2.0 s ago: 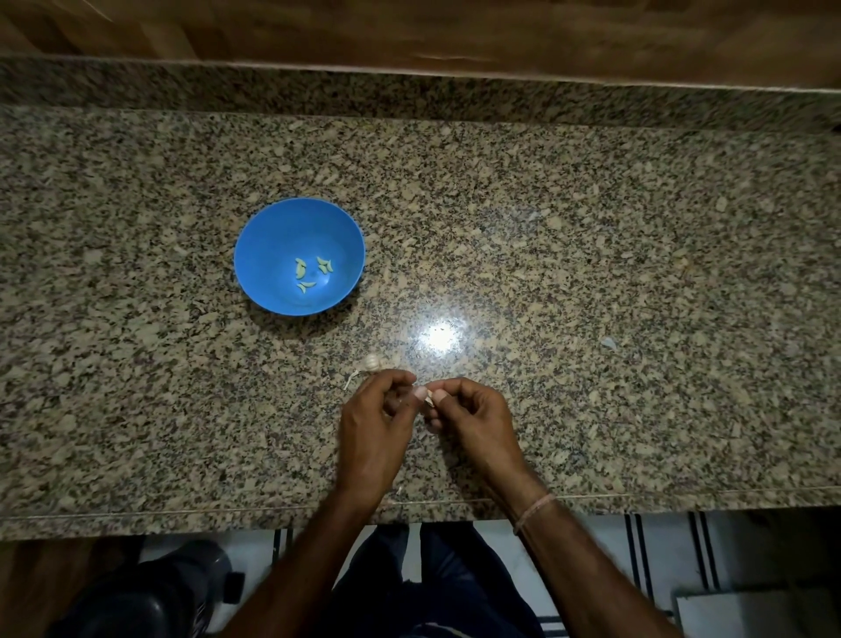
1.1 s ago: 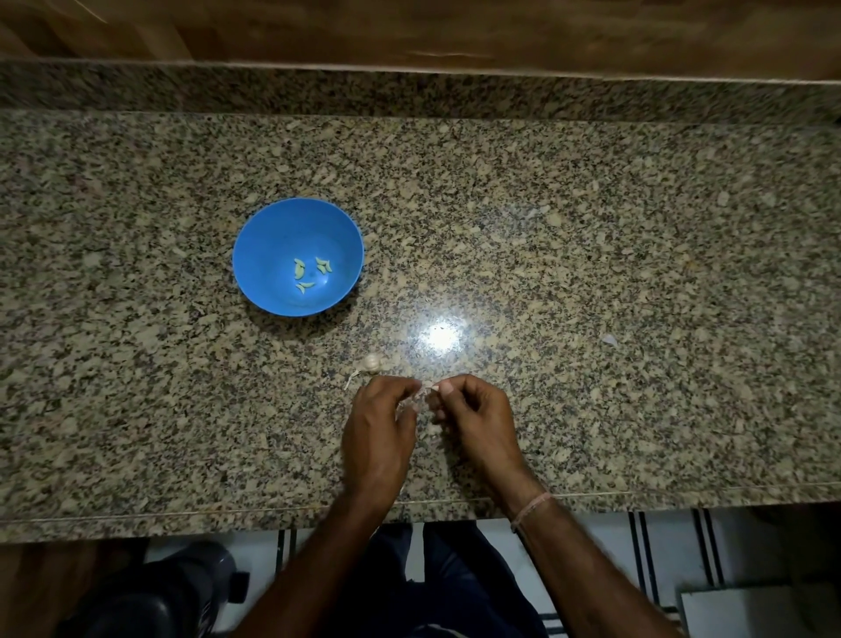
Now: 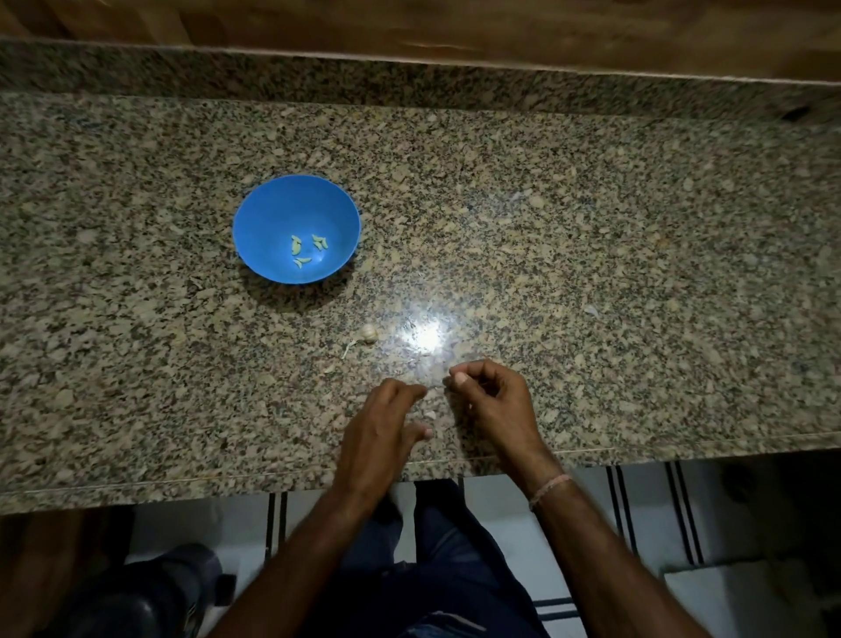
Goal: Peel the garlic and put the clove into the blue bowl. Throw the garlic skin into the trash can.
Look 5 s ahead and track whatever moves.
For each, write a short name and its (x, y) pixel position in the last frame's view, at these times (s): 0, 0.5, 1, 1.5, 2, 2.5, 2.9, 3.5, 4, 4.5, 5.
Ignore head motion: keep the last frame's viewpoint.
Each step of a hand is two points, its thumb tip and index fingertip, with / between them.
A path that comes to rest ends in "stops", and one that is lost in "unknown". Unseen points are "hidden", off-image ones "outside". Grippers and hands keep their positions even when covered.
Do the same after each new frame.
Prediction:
papery garlic skin scraps: (451, 378) (511, 360) (588, 310) (458, 362) (402, 348) (390, 376) (379, 401) outside outside outside hidden
left hand: (431, 429)/(426, 393) (458, 385)/(455, 392) (506, 345)/(501, 357) (380, 390)/(383, 394) (398, 381)/(401, 375) (388, 385)/(393, 382) (350, 421)/(354, 430) outside outside outside outside
right hand: (459, 376)/(453, 374) (514, 362)/(514, 350) (588, 316)/(590, 304) (463, 358)/(462, 366) (416, 361)/(407, 352) (417, 365)/(417, 363) (376, 403)/(381, 418) outside outside (127, 630)/(126, 636) outside

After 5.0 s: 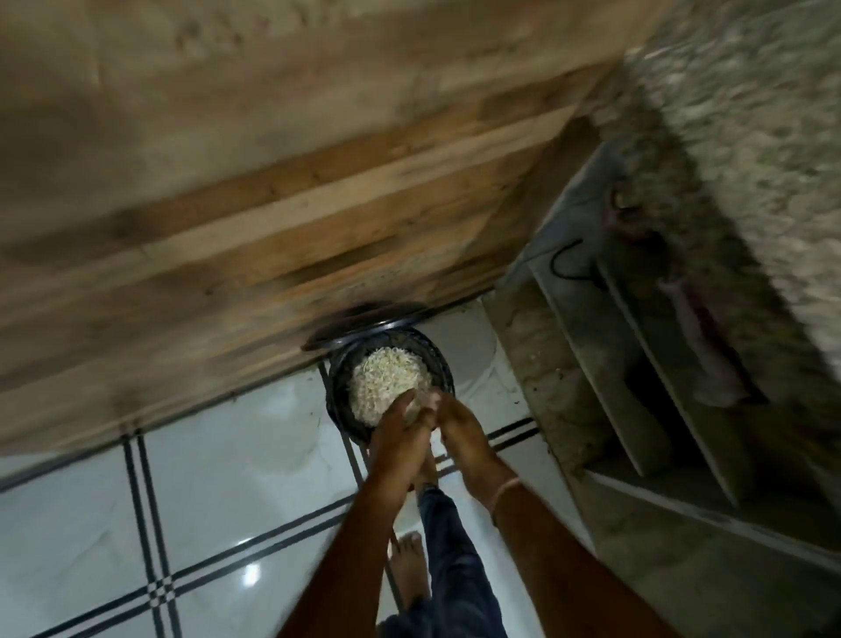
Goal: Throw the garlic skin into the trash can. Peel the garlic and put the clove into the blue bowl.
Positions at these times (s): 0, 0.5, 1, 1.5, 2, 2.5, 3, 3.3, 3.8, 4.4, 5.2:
left hand: (430, 401)/(417, 387) outside outside outside outside outside outside outside outside outside outside
right hand: (439, 402)/(422, 400) outside outside outside outside outside outside outside outside outside outside

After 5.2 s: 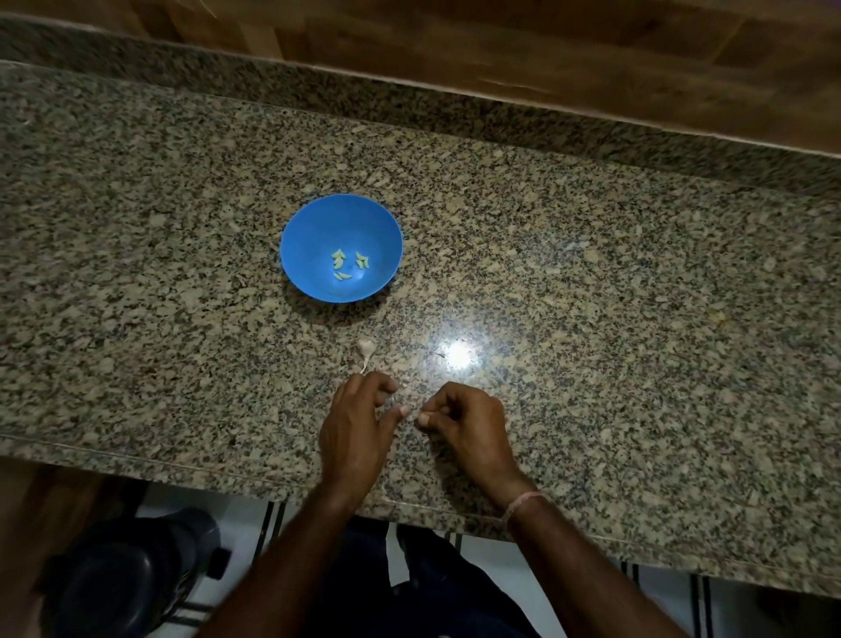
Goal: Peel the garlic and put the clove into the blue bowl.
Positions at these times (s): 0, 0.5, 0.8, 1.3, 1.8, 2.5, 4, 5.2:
small garlic clove: (420, 420) (418, 421) (418, 418) (415, 416) (412, 414) (415, 414) (417, 406) (404, 402)
left hand: (406, 407)/(396, 392) (402, 409)/(392, 398) (400, 410)/(392, 403) (402, 409)/(392, 401) (409, 415)/(408, 422) (412, 410)/(400, 425) (406, 394)/(396, 419) (401, 391)/(405, 417)
right hand: (420, 418)/(426, 418) (428, 423)/(419, 426) (423, 414)/(421, 417) (428, 406)/(422, 411) (412, 422)/(410, 414) (417, 417)/(412, 426) (417, 400)/(424, 424) (416, 398)/(416, 416)

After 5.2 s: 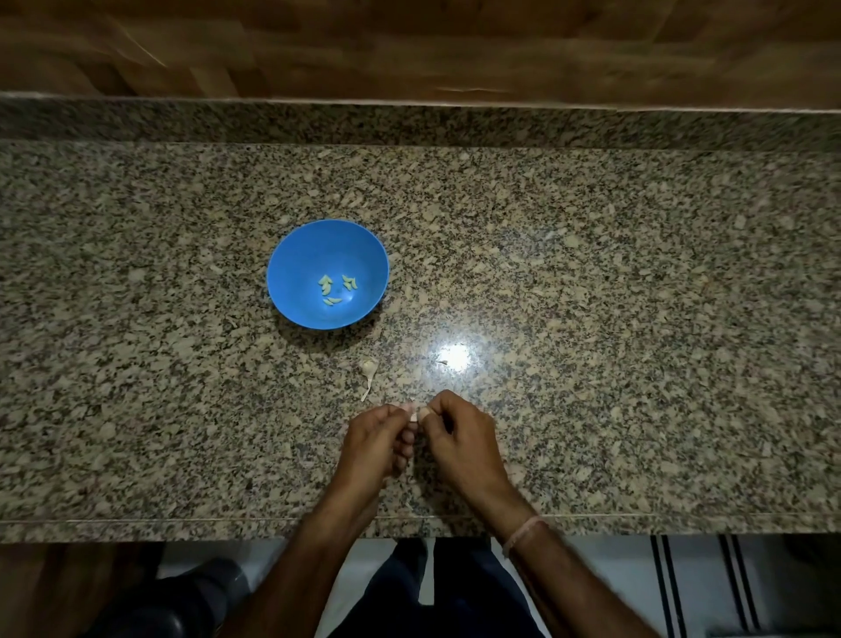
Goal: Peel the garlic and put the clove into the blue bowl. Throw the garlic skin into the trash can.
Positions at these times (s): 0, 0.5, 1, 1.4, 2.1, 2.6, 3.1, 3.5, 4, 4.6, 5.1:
small garlic clove: (415, 416) (400, 410) (411, 405) (410, 408) (424, 407) (387, 410) (352, 413) stops
papery garlic skin scraps: hidden hidden hidden hidden (429, 409) (451, 401) (473, 433) (447, 435) (416, 439) outside outside
left hand: (410, 405)/(418, 430) (395, 404)/(406, 415) (405, 400)/(413, 407) (400, 400)/(418, 410) (422, 403)/(422, 403) (398, 426)/(387, 401) (416, 426)/(427, 431) (387, 431)/(395, 435) (370, 448)/(375, 454) outside outside
right hand: (427, 409)/(429, 427) (434, 407)/(433, 421) (418, 405)/(417, 407) (419, 410)/(416, 408) (429, 400)/(423, 412) (454, 396)/(447, 403) (470, 434)/(474, 407) (416, 428)/(403, 390) (435, 441)/(425, 447) outside outside

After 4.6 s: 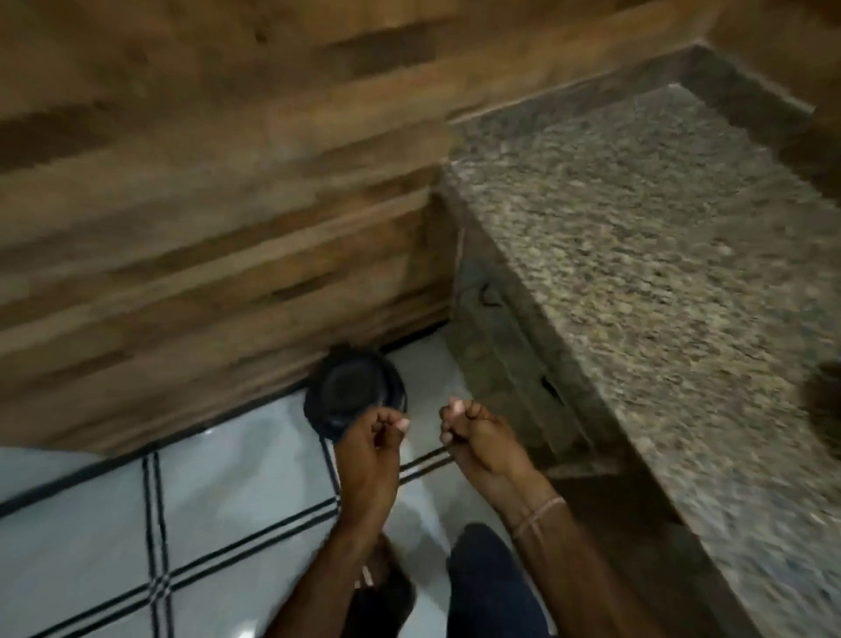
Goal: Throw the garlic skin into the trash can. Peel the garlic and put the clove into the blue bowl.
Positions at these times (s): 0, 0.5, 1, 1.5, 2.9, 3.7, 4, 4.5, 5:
papery garlic skin scraps: (453, 412) (341, 387) hidden hidden hidden hidden hidden hidden hidden
left hand: (401, 423)/(405, 428) (285, 400)/(286, 405) (343, 398)/(340, 399) (386, 377)/(383, 360) outside outside outside outside outside
right hand: (449, 417)/(448, 413) (337, 396)/(332, 390) (360, 396)/(359, 401) (407, 368)/(404, 359) outside outside outside outside outside

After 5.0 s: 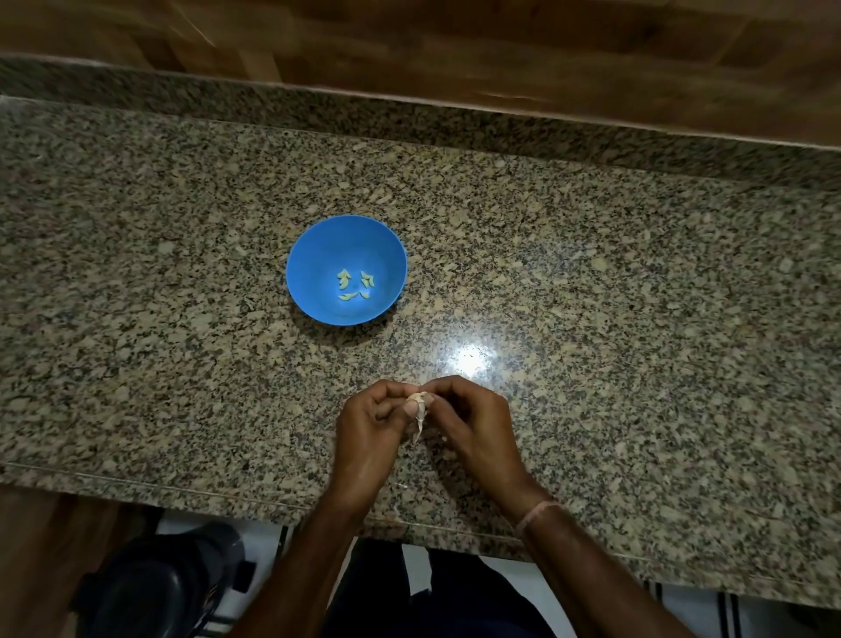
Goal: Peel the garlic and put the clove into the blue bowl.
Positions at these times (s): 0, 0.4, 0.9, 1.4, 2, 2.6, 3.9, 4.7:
garlic bulb with stem: (418, 403) (403, 364) stops
small garlic clove: hidden (446, 418) (442, 426) (444, 425) (439, 423) (432, 425) stops
left hand: (413, 404)/(417, 394) (406, 373)/(401, 355) (416, 426)/(405, 422) (416, 426)/(406, 427) (420, 420)/(421, 421) (425, 426)/(429, 437) (418, 416)/(427, 445) (420, 423)/(426, 421)
right hand: (428, 393)/(423, 392) (450, 418)/(448, 418) (457, 428)/(447, 432) (464, 433)/(445, 430) (454, 423)/(444, 427) (434, 425)/(436, 430) (434, 414)/(445, 439) (429, 403)/(433, 441)

